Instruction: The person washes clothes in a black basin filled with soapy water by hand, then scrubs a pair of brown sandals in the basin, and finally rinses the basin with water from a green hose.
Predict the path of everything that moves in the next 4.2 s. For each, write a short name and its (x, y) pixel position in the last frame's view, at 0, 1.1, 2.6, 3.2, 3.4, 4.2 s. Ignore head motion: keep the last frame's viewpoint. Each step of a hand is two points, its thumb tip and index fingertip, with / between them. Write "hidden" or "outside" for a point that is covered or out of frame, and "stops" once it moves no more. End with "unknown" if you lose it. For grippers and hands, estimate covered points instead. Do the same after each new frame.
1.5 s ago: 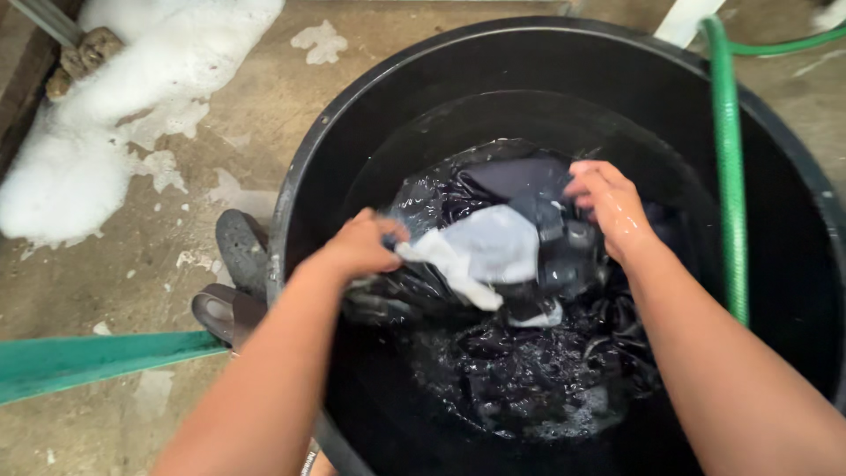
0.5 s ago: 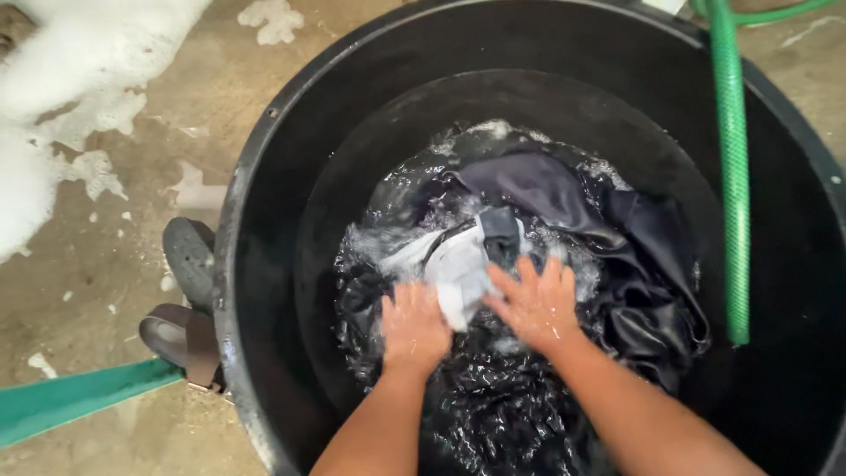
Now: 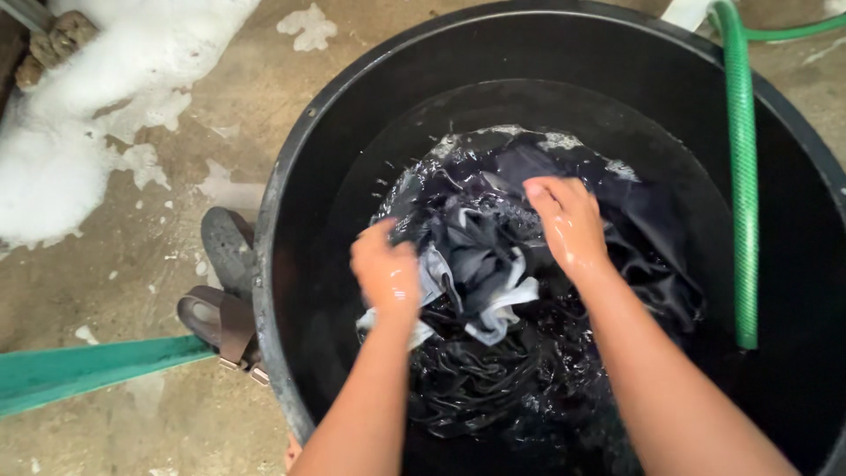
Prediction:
black, grey and white clothes bundle: (473, 304) (474, 311) (497, 321) (497, 306) (500, 297) (510, 306)
left hand: (411, 253)/(397, 233) (420, 263)/(421, 257) (469, 300)/(463, 270) (474, 299)/(452, 261) (456, 287)/(435, 249) (483, 292)/(436, 248)
right hand: (522, 201)/(522, 203) (501, 273)/(515, 254) (499, 312)/(524, 301) (496, 297)/(503, 257) (500, 307)/(510, 265) (504, 270)/(511, 254)

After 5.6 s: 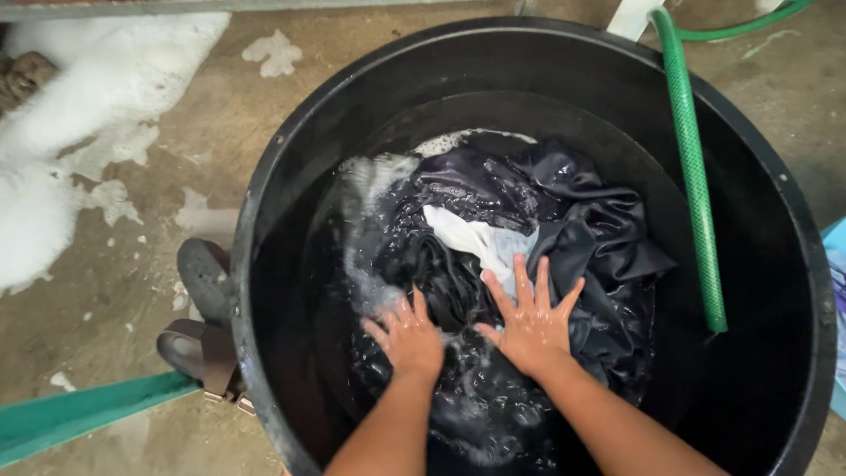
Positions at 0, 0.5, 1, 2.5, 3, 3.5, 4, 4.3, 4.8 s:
black, grey and white clothes bundle: (492, 280) (464, 257) (506, 211) (595, 302) outside outside stops
dark purple satin garment: (549, 192) (549, 192) (549, 192) (549, 192) (549, 192) (549, 192) (519, 243) (525, 250) (500, 284)
left hand: (431, 329)/(409, 277) (445, 255)/(426, 218) (426, 263)/(431, 194) (651, 276)/(680, 301) outside (757, 269)/(748, 261) (490, 316)/(489, 286) (472, 356)/(461, 334) (406, 276)/(384, 271)
right hand: (481, 329)/(489, 270) (490, 365)/(518, 258) (608, 220)/(598, 201) (729, 315)/(707, 294) outside (823, 288)/outside (487, 310)/(513, 268) (493, 313)/(514, 273) (585, 290)/(594, 252)

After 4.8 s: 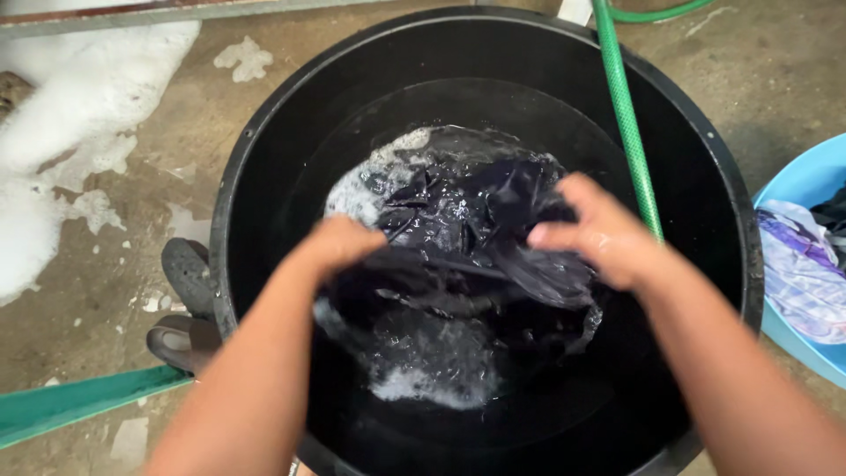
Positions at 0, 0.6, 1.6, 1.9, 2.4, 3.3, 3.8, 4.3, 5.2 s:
dark purple satin garment: (469, 245) (461, 233) (453, 237) (455, 245) (480, 242) (477, 233) (455, 231) (523, 200) (448, 267)
left hand: (380, 242)/(360, 240) (444, 288)/(439, 249) (435, 252)/(438, 220) (442, 319)/(426, 274) (475, 345)/(425, 248) (432, 291)/(402, 231) (410, 241)/(405, 221) (482, 174)/(499, 148) (374, 262)/(359, 262)
right hand: (540, 234)/(548, 201) (487, 280)/(512, 236) (490, 287)/(505, 251) (485, 304)/(497, 276) (545, 187)/(548, 167) (484, 274)/(498, 223) (503, 290)/(508, 237) (507, 234)/(503, 203) (516, 284)/(527, 241)

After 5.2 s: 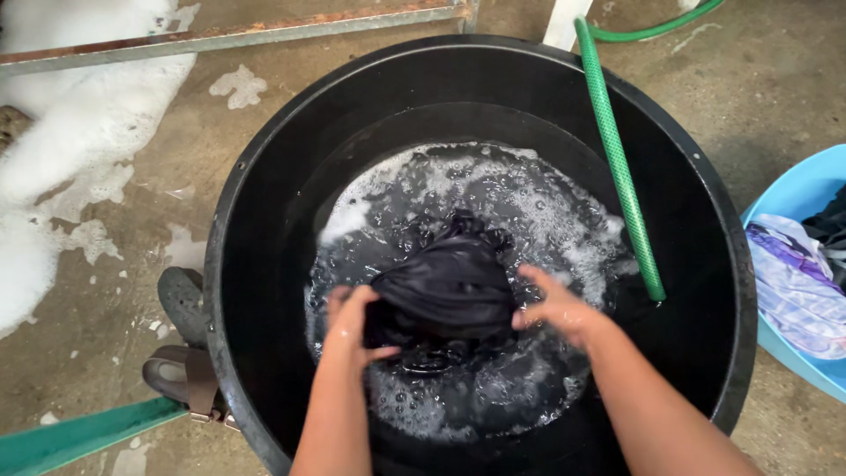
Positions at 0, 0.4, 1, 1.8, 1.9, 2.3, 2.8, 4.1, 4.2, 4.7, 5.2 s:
dark purple satin garment: (443, 291) (427, 322) (502, 294) (626, 290) (662, 309) (651, 311) outside hidden hidden hidden hidden
brown sandal with buckles: (188, 382) (188, 382) (188, 382) (188, 382) (188, 382) (188, 382) (188, 382) (188, 382) (188, 382) (209, 385) (95, 353)
sandal with dark treaded sole: (184, 307) (184, 307) (184, 307) (184, 307) (184, 307) (184, 307) (184, 307) (184, 307) (184, 307) (220, 312) (136, 259)
left hand: (371, 289)/(358, 287) (397, 271)/(402, 268) (448, 258)/(481, 250) (638, 273)/(617, 249) (687, 285)/(658, 265) (654, 243)/(657, 251) outside/(792, 194) (206, 261)/(217, 240) (158, 278)/(160, 263) (217, 365)/(180, 364) (110, 323)/(75, 309)
right hand: (511, 306)/(521, 261) (468, 269)/(435, 290) (569, 243)/(513, 245) (752, 256)/(653, 248) (734, 264)/(661, 254) (735, 262)/(706, 259) outside (288, 289)/(289, 273) (215, 304)/(204, 294) (215, 304)/(228, 281) (142, 275)/(137, 219)

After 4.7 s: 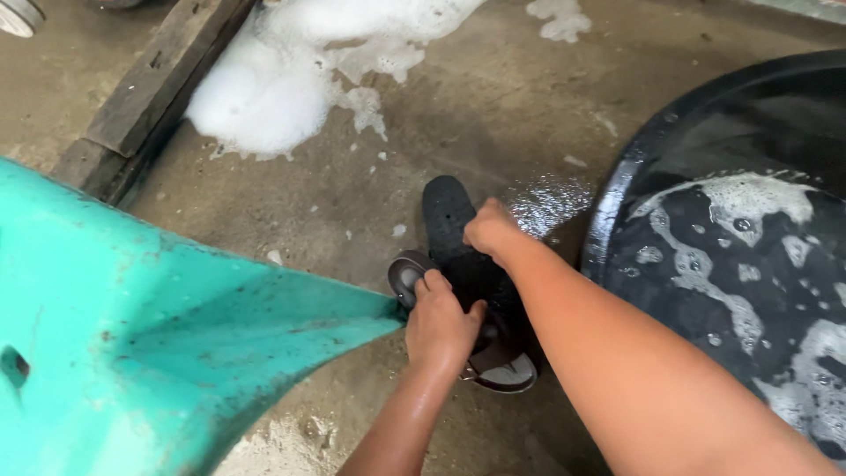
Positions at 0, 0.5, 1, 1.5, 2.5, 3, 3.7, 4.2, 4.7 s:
brown sandal with buckles: (465, 324) (476, 261) outside (746, 411) stops
sandal with dark treaded sole: (459, 245) (469, 165) outside (838, 432) (813, 442) (821, 445) (820, 435) outside outside
left hand: (479, 309)/(443, 285) (484, 234)/(467, 203) outside outside (834, 430)/(797, 372) outside/(779, 384) outside/(824, 368) outside/(834, 383) outside
right hand: (467, 237)/(481, 219) (470, 184)/(498, 127) outside outside outside/(841, 415) outside outside/(834, 387) outside outside

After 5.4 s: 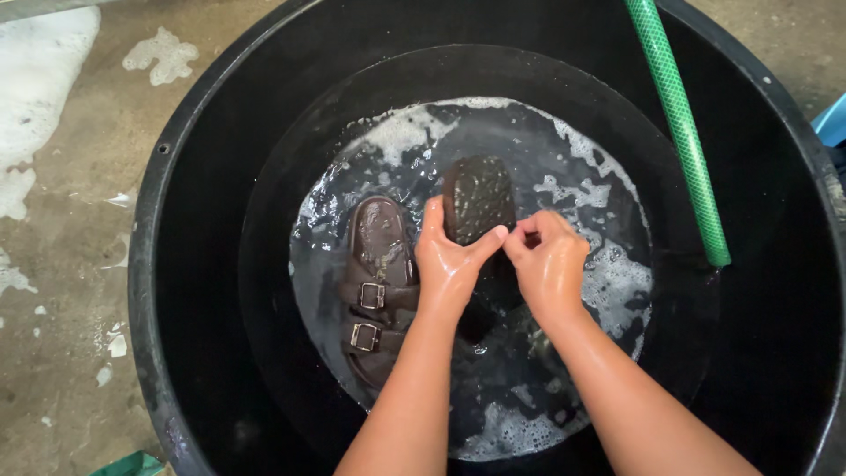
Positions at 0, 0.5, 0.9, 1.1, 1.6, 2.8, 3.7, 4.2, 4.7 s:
sandal with dark treaded sole: (481, 245) (454, 252) (466, 256) (470, 261) (460, 287) (464, 277) (466, 278) (471, 289) (452, 275)
left hand: (501, 227)/(465, 197) (462, 224)/(437, 203) (480, 230)/(455, 211) (484, 233)/(458, 215) (458, 244)/(438, 221) (477, 242)/(440, 216) (473, 246)/(445, 224) (479, 253)/(452, 232) (460, 248)/(437, 225)
right hand: (512, 230)/(521, 229) (492, 239)/(492, 225) (498, 242)/(502, 236) (496, 246)/(503, 242) (569, 240)/(569, 245) (494, 255)/(493, 259) (488, 254)/(495, 255) (510, 255)/(510, 263) (492, 241)/(487, 247)

